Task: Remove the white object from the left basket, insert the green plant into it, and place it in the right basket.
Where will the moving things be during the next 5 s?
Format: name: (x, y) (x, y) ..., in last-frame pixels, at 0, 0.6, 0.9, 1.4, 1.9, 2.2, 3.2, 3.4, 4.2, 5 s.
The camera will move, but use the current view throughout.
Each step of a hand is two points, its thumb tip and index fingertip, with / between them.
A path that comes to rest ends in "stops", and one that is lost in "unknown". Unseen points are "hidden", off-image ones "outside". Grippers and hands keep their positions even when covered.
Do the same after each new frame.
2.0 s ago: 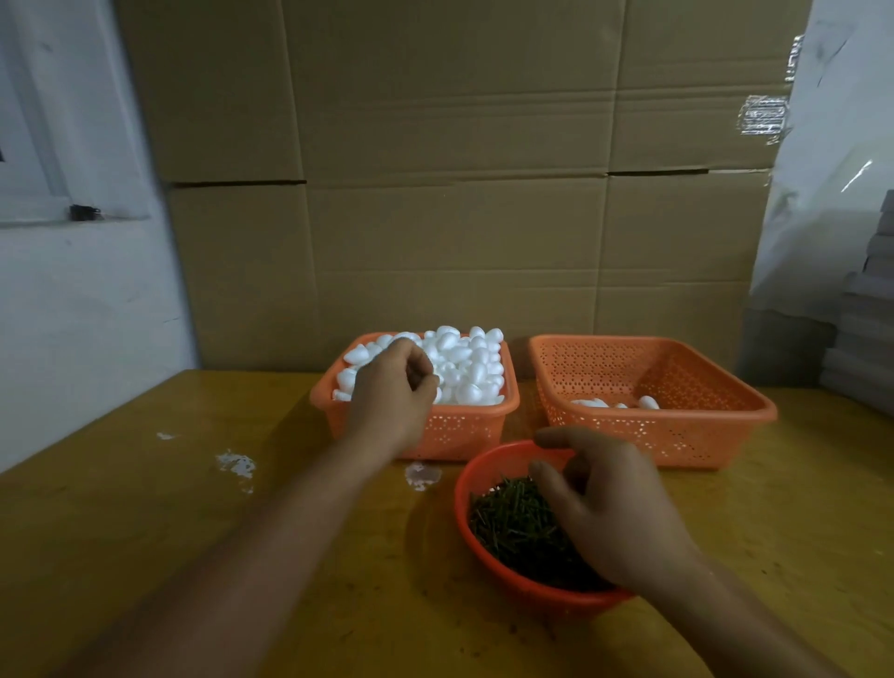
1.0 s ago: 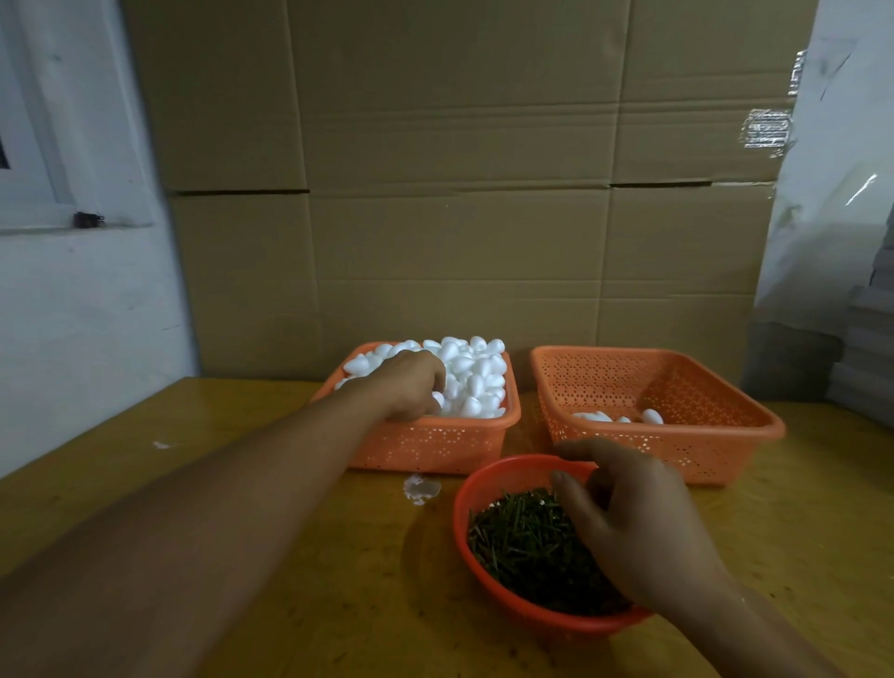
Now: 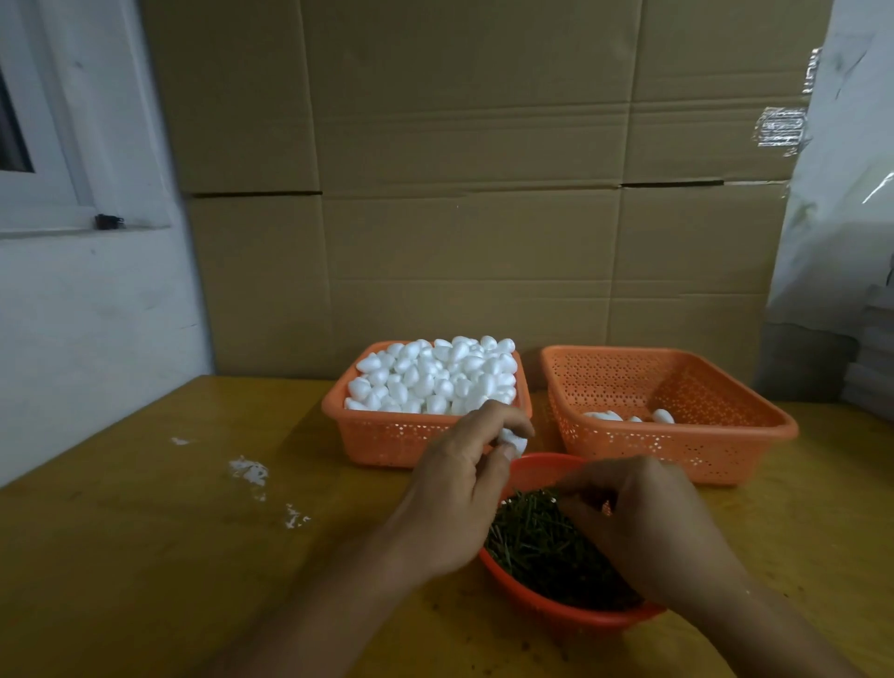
white foam bud: (511, 440) (546, 479) (533, 456) (516, 449) (504, 446) (504, 449) (511, 457) (512, 459) (525, 444) (522, 440)
left hand: (513, 441)/(534, 437) (557, 499)/(567, 473) (550, 460)/(552, 452) (514, 433)/(527, 433) (506, 414)/(519, 437) (510, 417)/(517, 441) (517, 427)/(521, 456) (519, 429)/(523, 456) (536, 445)/(547, 449) (534, 437)/(545, 461)
right hand: (560, 501)/(546, 485) (533, 550)/(541, 533) (545, 538)/(557, 539) (540, 515)/(544, 504) (540, 479)/(531, 475) (540, 471)/(531, 470) (528, 480)/(520, 470) (531, 479)/(524, 472) (536, 478)/(529, 481) (528, 473)/(527, 490)

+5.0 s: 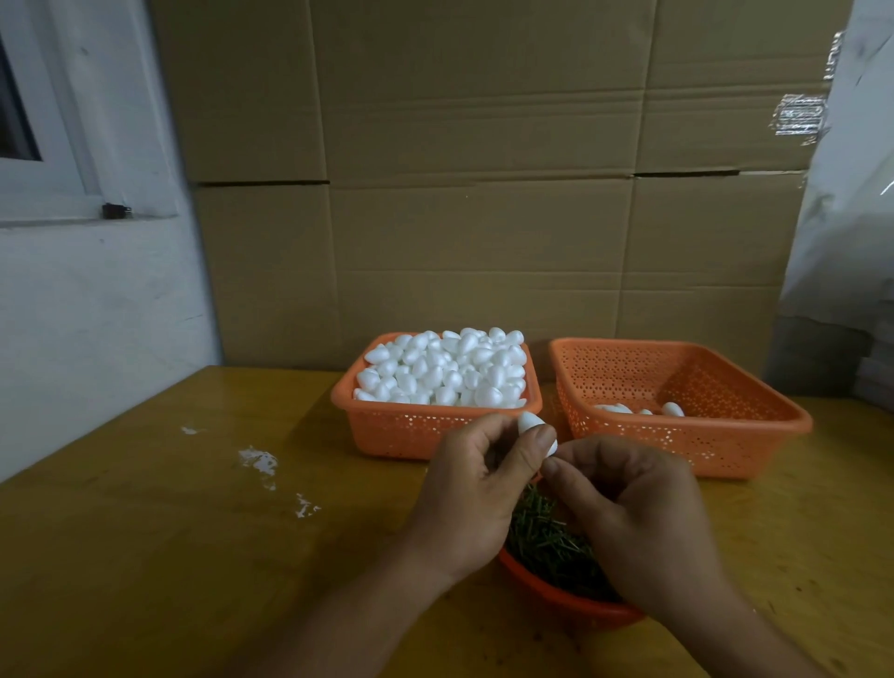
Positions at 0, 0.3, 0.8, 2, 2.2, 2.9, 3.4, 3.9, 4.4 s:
white foam bud: (536, 432) (541, 427) (611, 360) (634, 402) stops
white foam bud: hidden hidden hidden hidden hidden hidden (483, 372) (547, 453) (556, 463)
left hand: (549, 428)/(560, 453) (561, 436)/(572, 445) (580, 471)/(566, 449) (464, 387)/(467, 385) (440, 366)/(439, 370) (463, 395)/(436, 356) (485, 375)/(488, 364) (551, 453)/(572, 438) (570, 469)/(573, 452)
right hand: (542, 464)/(542, 481) (548, 459)/(546, 474) (617, 375)/(617, 387) (592, 429)/(590, 434) (590, 462)/(585, 468) (584, 470)/(582, 480) (579, 481)/(573, 482) (552, 541)/(566, 524) (548, 526)/(554, 521)

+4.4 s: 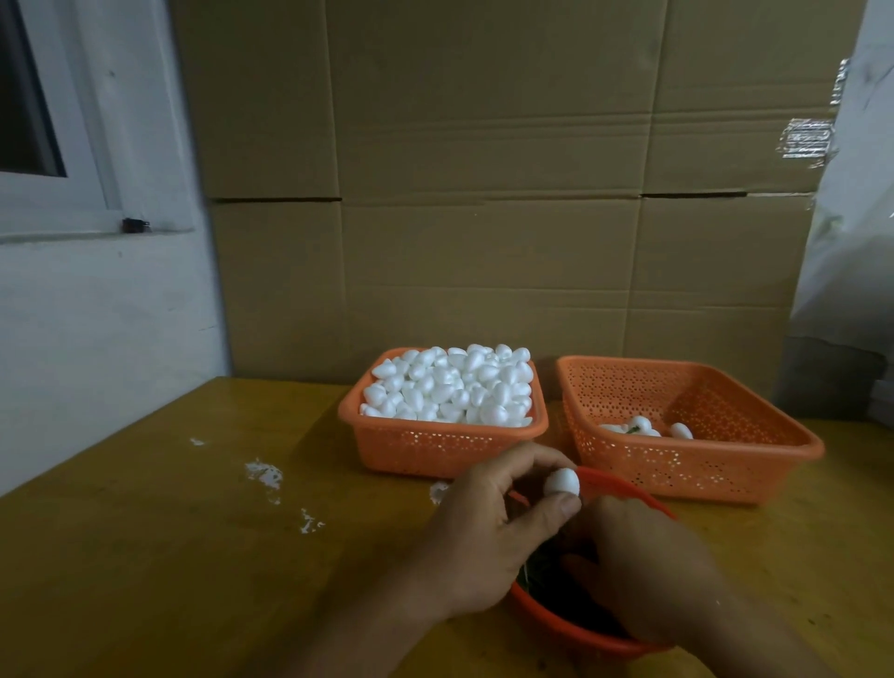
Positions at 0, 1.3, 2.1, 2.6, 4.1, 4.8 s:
white foam bud: (562, 485) (519, 472) (546, 480) (544, 467) (616, 406) (620, 423)
short green stem: hidden (542, 472) (558, 484) hidden hidden hidden
left hand: (575, 492)/(579, 474) (521, 429)/(522, 473) (554, 446)/(557, 479) (552, 462)/(561, 470) (600, 507)/(588, 509) (594, 519)/(557, 541)
right hand: (554, 549)/(560, 543) (572, 494)/(561, 479) (556, 497)/(552, 491) (555, 494)/(552, 503) (602, 404)/(651, 426) (638, 389)/(656, 428)

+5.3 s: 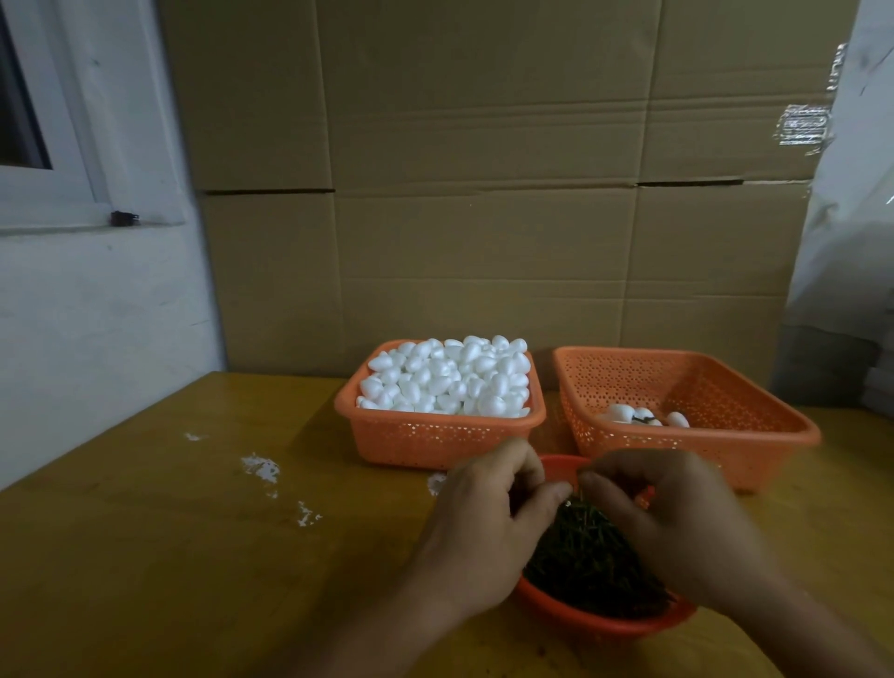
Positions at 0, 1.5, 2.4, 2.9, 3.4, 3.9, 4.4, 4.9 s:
white foam bud: hidden (457, 361) (559, 476) (549, 471) (531, 447) (516, 446) (523, 451) (530, 457)
short green stem: hidden hidden hidden hidden hidden (577, 454) (545, 457) (543, 464)
left hand: (571, 484)/(542, 501) (460, 362)/(460, 359) (578, 481)/(579, 466) (550, 441)/(559, 457) (534, 424)/(550, 461) (514, 415)/(537, 469) (521, 418)/(541, 467) (536, 426)/(541, 475)
right hand: (584, 480)/(571, 487) (568, 510)/(559, 501) (548, 554)/(555, 538) (567, 546)/(575, 557) (567, 512)/(548, 512) (574, 467)/(566, 468) (566, 477)/(555, 467) (547, 480)/(543, 474)

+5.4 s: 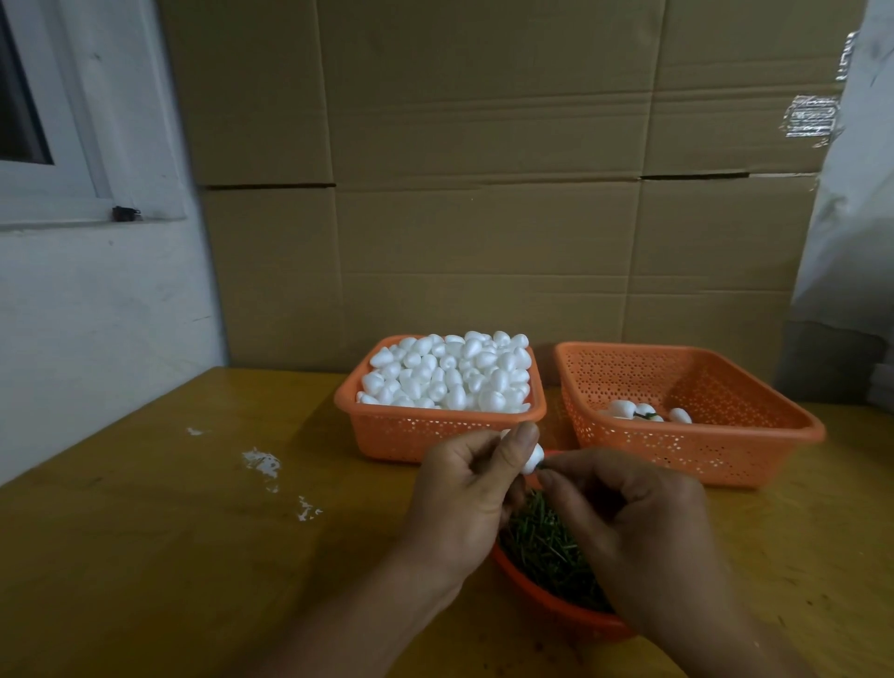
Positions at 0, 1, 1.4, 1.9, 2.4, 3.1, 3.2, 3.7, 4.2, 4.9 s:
white foam bud: (527, 452) (517, 439) (511, 446) (609, 376) (637, 397) (630, 411) stops
short green stem: (539, 468) hidden hidden (623, 390) hidden hidden hidden hidden hidden hidden
left hand: (534, 432)/(542, 473) (548, 433)/(546, 482) (546, 433)/(539, 480) (562, 470)/(539, 513) (568, 477)/(521, 527) (560, 480)/(544, 495) (548, 474)/(526, 493) (444, 376)/(450, 370) (467, 401)/(449, 389) (473, 367)/(481, 358)
right hand: (542, 485)/(529, 469) (535, 476)/(533, 485) (530, 478)/(529, 485) (620, 391)/(618, 404) (627, 394)/(669, 410) (668, 393)/(676, 417) (654, 391)/(662, 425) (595, 454)/(617, 499) (583, 469)/(601, 505) (576, 472)/(596, 506)

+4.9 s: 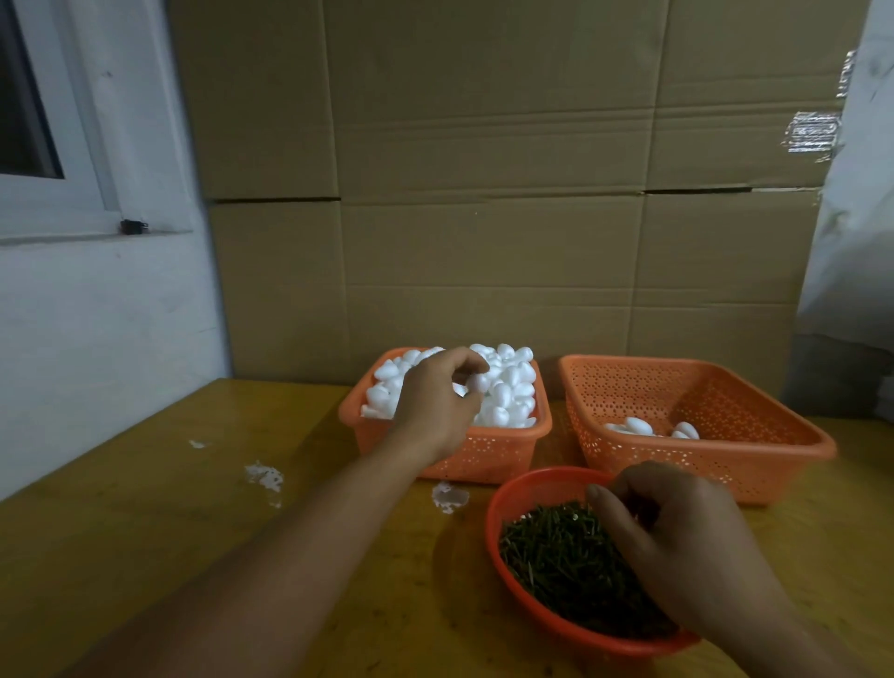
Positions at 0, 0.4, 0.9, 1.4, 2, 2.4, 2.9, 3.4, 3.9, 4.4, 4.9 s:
white foam bud: (478, 383) (524, 443) (543, 460) (541, 470) (517, 464) (522, 472) (524, 479) (534, 470) (543, 454) stops
short green stem: hidden hidden hidden hidden (561, 471) (548, 474) (542, 486) (550, 479) hidden hidden hidden
left hand: (479, 381)/(487, 372) (529, 442)/(540, 414) (555, 481)/(563, 444) (545, 462)/(538, 453) (514, 429)/(537, 460) (517, 431)/(531, 473) (524, 435)/(535, 484) (533, 439)/(548, 479) (550, 464)/(563, 467) (550, 455)/(561, 481) (561, 462)/(563, 485)
right hand: (585, 490)/(606, 525) (579, 513)/(580, 512) (554, 584)/(586, 572) (559, 567)/(561, 560) (572, 491)/(575, 478) (563, 485)/(559, 484) (551, 498)/(540, 492) (552, 498)/(547, 485) (558, 488)/(555, 495) (550, 489)/(552, 503) (548, 491)/(546, 498)

